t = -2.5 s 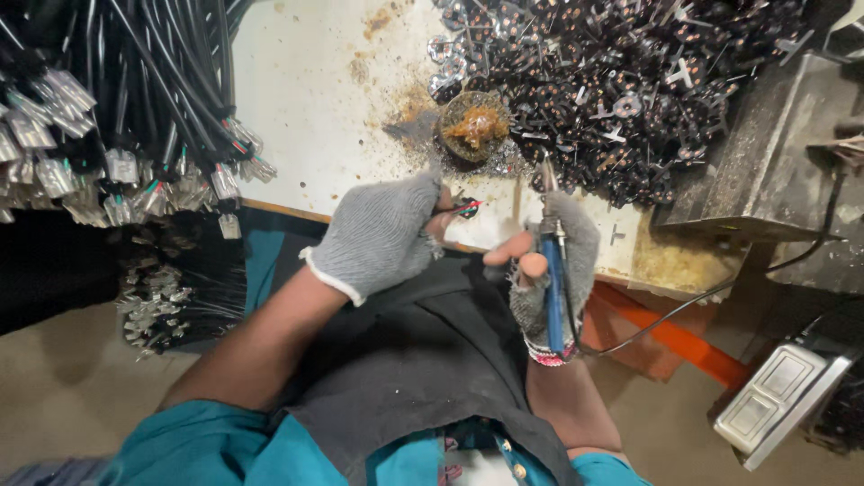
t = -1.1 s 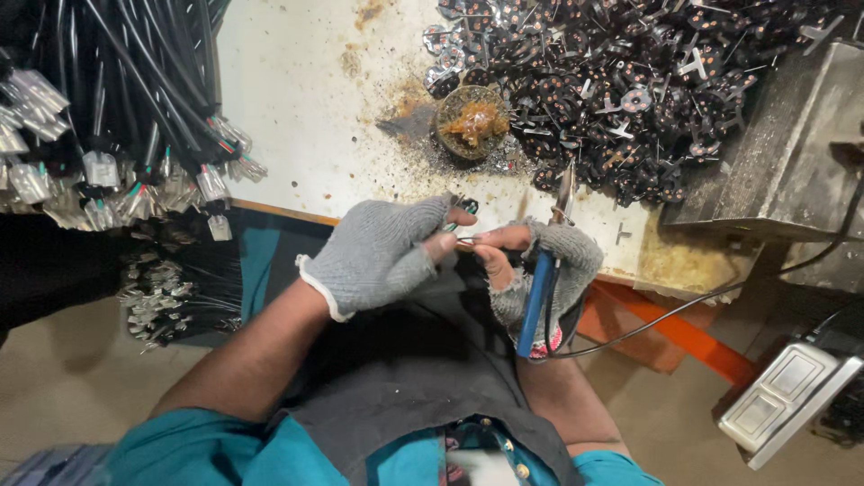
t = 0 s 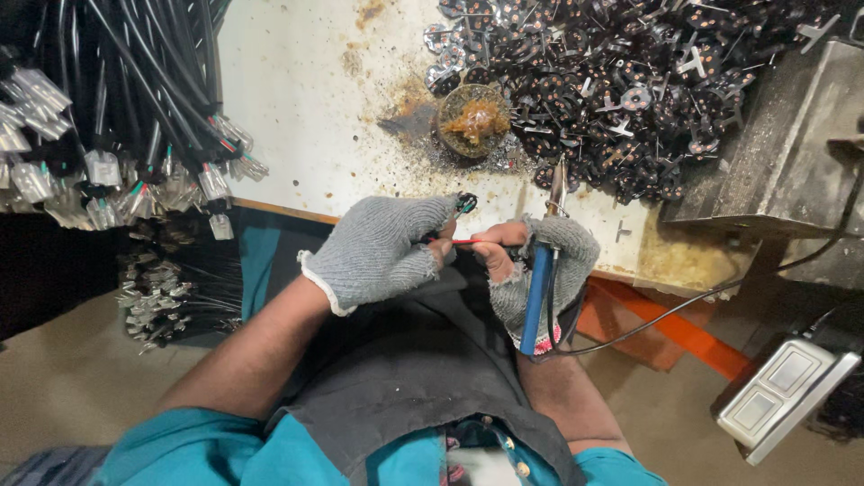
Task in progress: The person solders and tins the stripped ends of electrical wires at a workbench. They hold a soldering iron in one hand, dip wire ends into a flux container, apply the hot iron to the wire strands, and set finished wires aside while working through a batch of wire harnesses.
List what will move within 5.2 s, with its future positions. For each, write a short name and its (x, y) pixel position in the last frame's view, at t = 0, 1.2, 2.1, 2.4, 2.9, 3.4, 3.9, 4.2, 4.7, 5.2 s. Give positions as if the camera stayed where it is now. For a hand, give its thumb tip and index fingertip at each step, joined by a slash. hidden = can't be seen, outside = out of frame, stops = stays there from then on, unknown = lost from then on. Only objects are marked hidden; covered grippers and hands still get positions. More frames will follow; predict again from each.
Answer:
blue-handled soldering iron: (544, 259) (542, 241) (531, 239) (530, 239) (532, 266) (500, 245) (490, 249) (493, 252) (507, 297) (491, 306)
black wire harness with red and green leads: (443, 242) (394, 124) (395, 122) (392, 128) (421, 253) (423, 220) (421, 225) stops
small round black contact plate: (466, 203) (419, 88) (418, 83) (413, 82) (465, 233) (449, 220) (446, 218) (446, 219) (444, 214) (444, 212)
left hand: (445, 250)/(436, 239) (427, 136)/(408, 131) (431, 132)/(412, 126) (420, 135)/(400, 134) (446, 279)/(437, 274) (435, 230)/(425, 218) (437, 231)/(425, 216) stops
right hand: (481, 244)/(539, 229) (495, 211)/(498, 203) (488, 207)/(492, 206) (483, 209)/(508, 202) (463, 243)/(481, 220) (462, 228)/(467, 208) (464, 232)/(464, 210) (456, 241)/(461, 219) (469, 281)/(481, 261) (465, 277)/(472, 288)

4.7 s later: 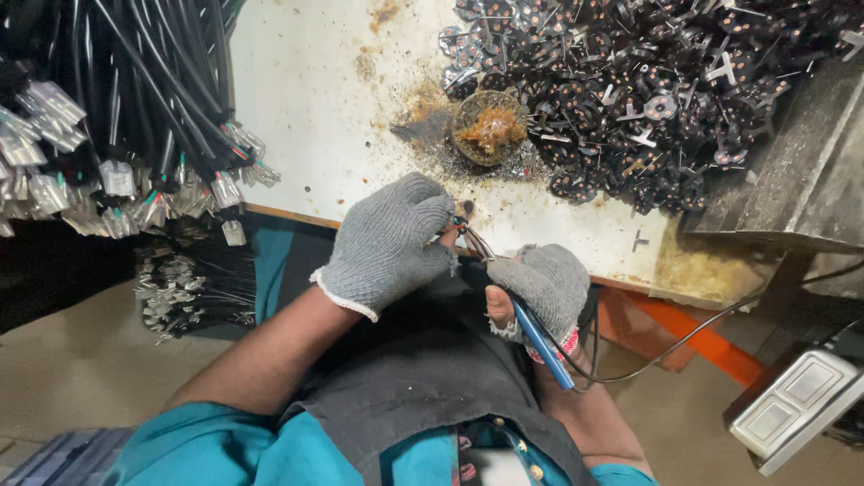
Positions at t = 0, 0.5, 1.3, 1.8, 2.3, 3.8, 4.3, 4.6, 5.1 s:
blue-handled soldering iron: (520, 308) (503, 312) (514, 314) (509, 311) (616, 234) (526, 229) (503, 264) (539, 244) (543, 262)
small round black contact plate: (458, 223) (457, 221) (458, 224) (458, 225) (461, 226) (456, 226) (460, 223) (464, 225) (485, 240)
left hand: (454, 236)/(441, 220) (456, 236)/(441, 225) (455, 232)/(447, 220) (458, 230)/(446, 221) (454, 234)/(447, 222) (445, 241)/(451, 216) (450, 229)/(451, 215) (454, 235)/(445, 218) (423, 267)/(434, 223)
right hand: (482, 290)/(494, 270) (477, 282)/(484, 293) (483, 294)/(484, 276) (480, 304)/(488, 276) (585, 200)/(621, 193) (488, 210)/(519, 186) (483, 233)/(474, 233) (488, 220)/(503, 211) (472, 255)/(492, 222)

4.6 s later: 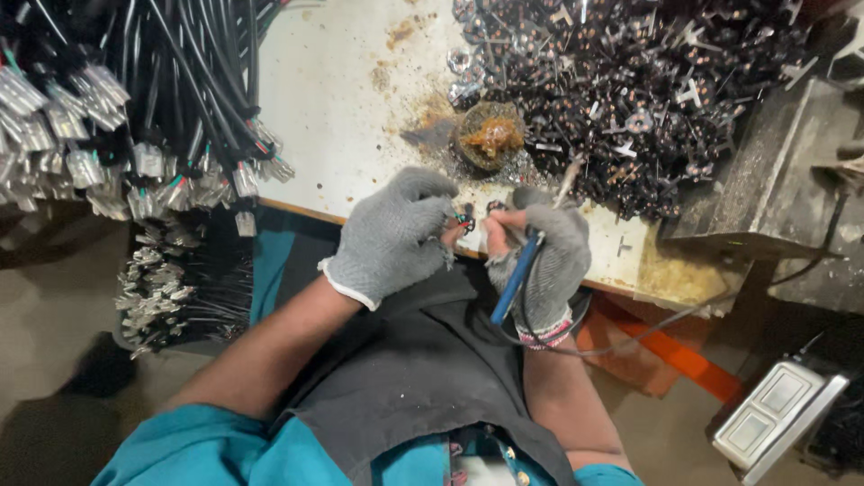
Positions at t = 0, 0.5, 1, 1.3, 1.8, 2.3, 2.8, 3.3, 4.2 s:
blue-handled soldering iron: (535, 243) (538, 259) (545, 248) (517, 238) (525, 244) (519, 248) (516, 255) (573, 302) (557, 305)
small round black contact plate: (466, 224) (486, 237) hidden hidden hidden hidden hidden hidden hidden
black wire harness with red and green leads: hidden hidden hidden hidden hidden (140, 123) (347, 231) (449, 278) (445, 289)
left hand: (456, 234)/(448, 217) (427, 261)/(439, 219) unknown
right hand: (488, 221)/(502, 212) (473, 253)/(492, 221) (526, 210)/(531, 197) (506, 217)/(498, 212) (490, 220)/(506, 207) (490, 223)/(504, 206) (486, 227)/(508, 213) (497, 286)/(524, 265) (487, 287)/(492, 279)

